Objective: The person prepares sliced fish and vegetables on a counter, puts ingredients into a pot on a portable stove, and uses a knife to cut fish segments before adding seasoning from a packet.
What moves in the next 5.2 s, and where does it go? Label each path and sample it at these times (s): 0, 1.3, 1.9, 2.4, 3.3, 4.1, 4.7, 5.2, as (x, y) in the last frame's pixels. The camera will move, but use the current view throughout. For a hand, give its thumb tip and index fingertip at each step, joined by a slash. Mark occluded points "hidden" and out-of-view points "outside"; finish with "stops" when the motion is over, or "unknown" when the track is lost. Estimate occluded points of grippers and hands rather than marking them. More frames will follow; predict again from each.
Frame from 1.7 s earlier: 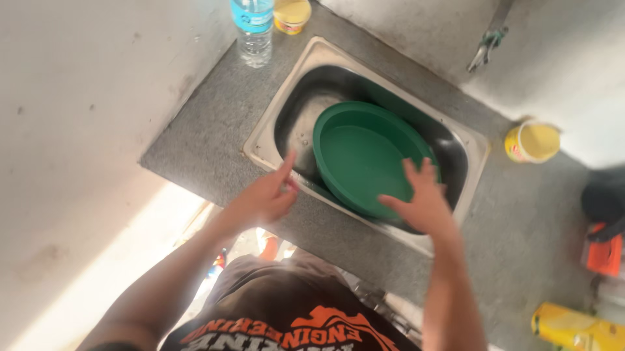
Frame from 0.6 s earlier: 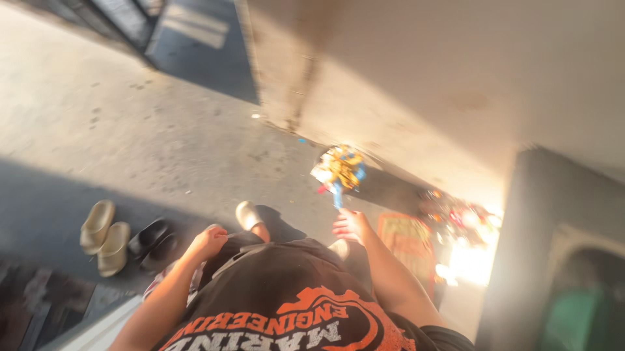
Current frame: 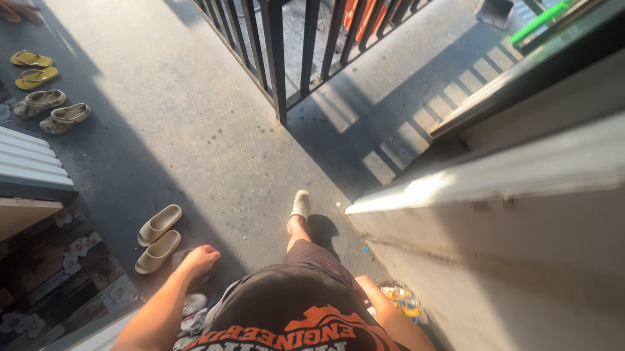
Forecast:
clear plastic bowl: hidden outside outside outside outside outside (290, 39) (276, 258)
left hand: (221, 251)/(220, 252) outside outside outside outside outside (345, 92)/(351, 84) (360, 211)/(350, 205)
right hand: (347, 275)/(350, 284) (448, 57)/(443, 68) outside outside outside outside outside/(268, 12) (242, 226)/(241, 244)

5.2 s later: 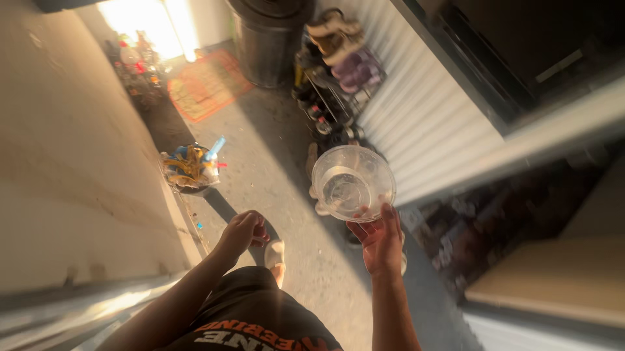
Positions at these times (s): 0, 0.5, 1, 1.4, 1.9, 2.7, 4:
clear plastic bowl: (353, 183) (329, 45) outside outside (190, 105) outside outside
left hand: (258, 222)/(266, 230) (213, 115)/(222, 121) (213, 85)/(220, 88) (224, 131)/(229, 136) (263, 219)/(263, 222) outside outside
right hand: (387, 209)/(380, 200) (349, 40)/(348, 49) outside outside (183, 63)/(178, 79) outside outside

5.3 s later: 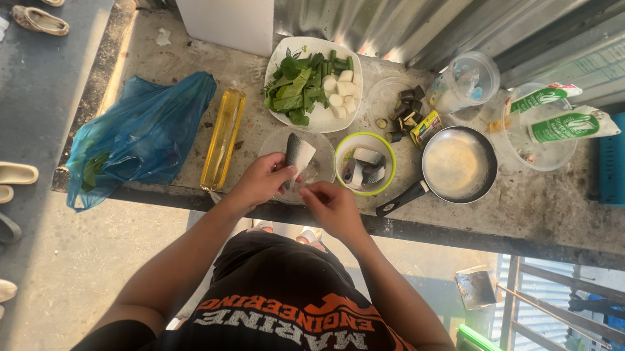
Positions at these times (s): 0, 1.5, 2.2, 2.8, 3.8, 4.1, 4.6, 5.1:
silver fish slice: (353, 174) (353, 174) (353, 174) (354, 168) (359, 162) (311, 167) (301, 169) (301, 169)
silver fish slice: (374, 175) (374, 175) (374, 175) (374, 175) (374, 175) (374, 175) (365, 171) (375, 161)
left hand: (293, 169)/(298, 170) (299, 171)/(292, 165) (288, 162)/(290, 154) (282, 153)/(286, 147) (282, 154)/(281, 147) (282, 151)/(280, 144) (278, 153)/(277, 147) (279, 151)/(275, 148)
right hand: (302, 196)/(302, 197) (362, 194)/(358, 198) (378, 177)/(379, 171) (352, 171)/(361, 172) (359, 171)/(368, 173) (305, 173)/(316, 163) (369, 180)/(371, 161) (369, 170)/(382, 159)

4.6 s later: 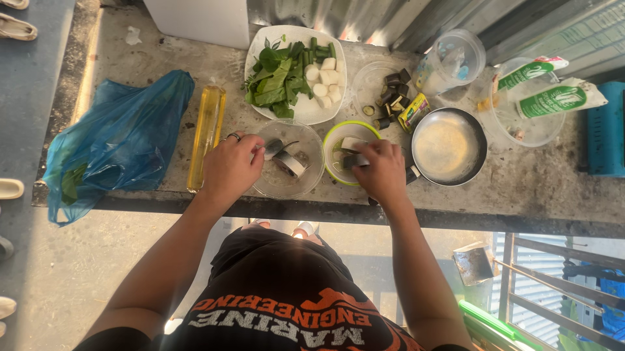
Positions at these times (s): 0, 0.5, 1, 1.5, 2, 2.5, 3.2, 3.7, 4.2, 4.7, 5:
silver fish slice: (353, 161) (363, 150) (277, 174) stops
silver fish slice: (353, 144) (353, 144) (353, 144) (351, 145) (357, 140) (295, 151) stops
yellow seasoning packet: (413, 111) (413, 111) (413, 111) (413, 111) (413, 111) (413, 111) (413, 111) (422, 100) (429, 98) (419, 166) (420, 180)
left hand: (262, 150)/(260, 144) (263, 149)/(258, 145) (260, 149)/(256, 145) (259, 152)/(255, 148) (255, 152)/(251, 149) (255, 152)/(250, 149) (321, 163)/(305, 170) (367, 187)/(353, 198) (389, 187)/(379, 191) (420, 163)/(421, 149) (434, 172)/(433, 170)
right hand: (358, 170)/(358, 150) (357, 160)/(370, 147) (278, 184)/(288, 170) (353, 155)/(360, 142) (350, 148)/(365, 139) (314, 151)/(322, 153) (412, 127)/(422, 121) (418, 120)/(427, 108) (446, 102)/(448, 101) (456, 152)/(452, 156) (450, 176)/(447, 177)

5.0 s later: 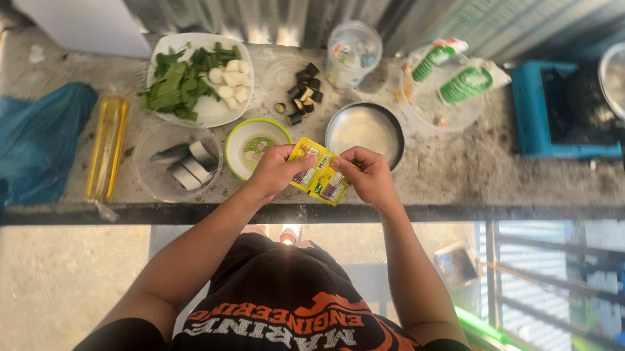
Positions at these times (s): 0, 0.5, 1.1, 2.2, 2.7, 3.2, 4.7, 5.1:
yellow seasoning packet: (319, 171) (312, 211) (375, 250) (562, 323) (437, 296) (503, 297) (466, 274) (508, 280)
left hand: (314, 158)/(319, 157) (318, 199)/(317, 196) (371, 272)/(394, 258) (444, 269)/(439, 266) (454, 300)/(448, 288) (436, 272)/(434, 268) (380, 267)/(380, 265) (388, 263)/(388, 265)
right hand: (336, 163)/(336, 165) (333, 214)/(338, 217) (403, 266)/(385, 259) (554, 321)/(537, 320) (471, 295)/(461, 306) (500, 295)/(488, 302) (472, 263)/(461, 264) (479, 266)/(465, 264)

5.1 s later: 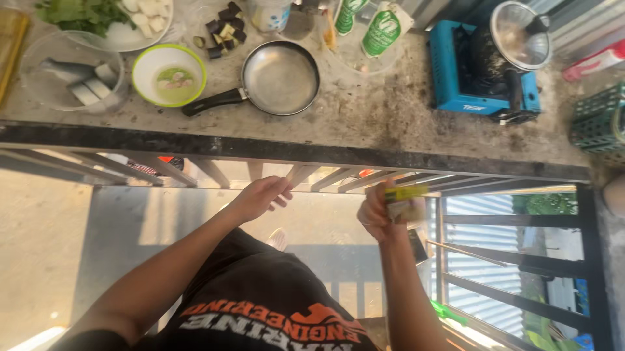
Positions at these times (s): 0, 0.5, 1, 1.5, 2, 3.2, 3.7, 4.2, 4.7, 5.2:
yellow seasoning packet: (405, 202) (334, 213) (314, 215) (313, 209) (359, 210) (334, 159) (365, 135) (413, 136) (413, 135) (432, 126)
glass pot lid with black knob: (520, 35) (520, 35) (520, 35) (520, 35) (520, 35) (520, 35) (520, 35) (520, 35) (547, 15) outside
left hand: (285, 179)/(292, 189) (297, 183)/(302, 189) (290, 174)/(299, 183) (316, 214)/(315, 206) (321, 190)/(331, 197) (336, 161)/(337, 159) (367, 133)/(369, 133) (413, 132)/(413, 131) (415, 132)/(414, 131) (435, 123)/(432, 124)
right hand: (375, 184)/(364, 185) (340, 192)/(335, 205) (320, 195)/(320, 204) (319, 190)/(324, 202) (361, 188)/(346, 200) (372, 160)/(371, 161) (471, 147)/(468, 148) (576, 31)/(583, 26) (582, 8)/outside outside

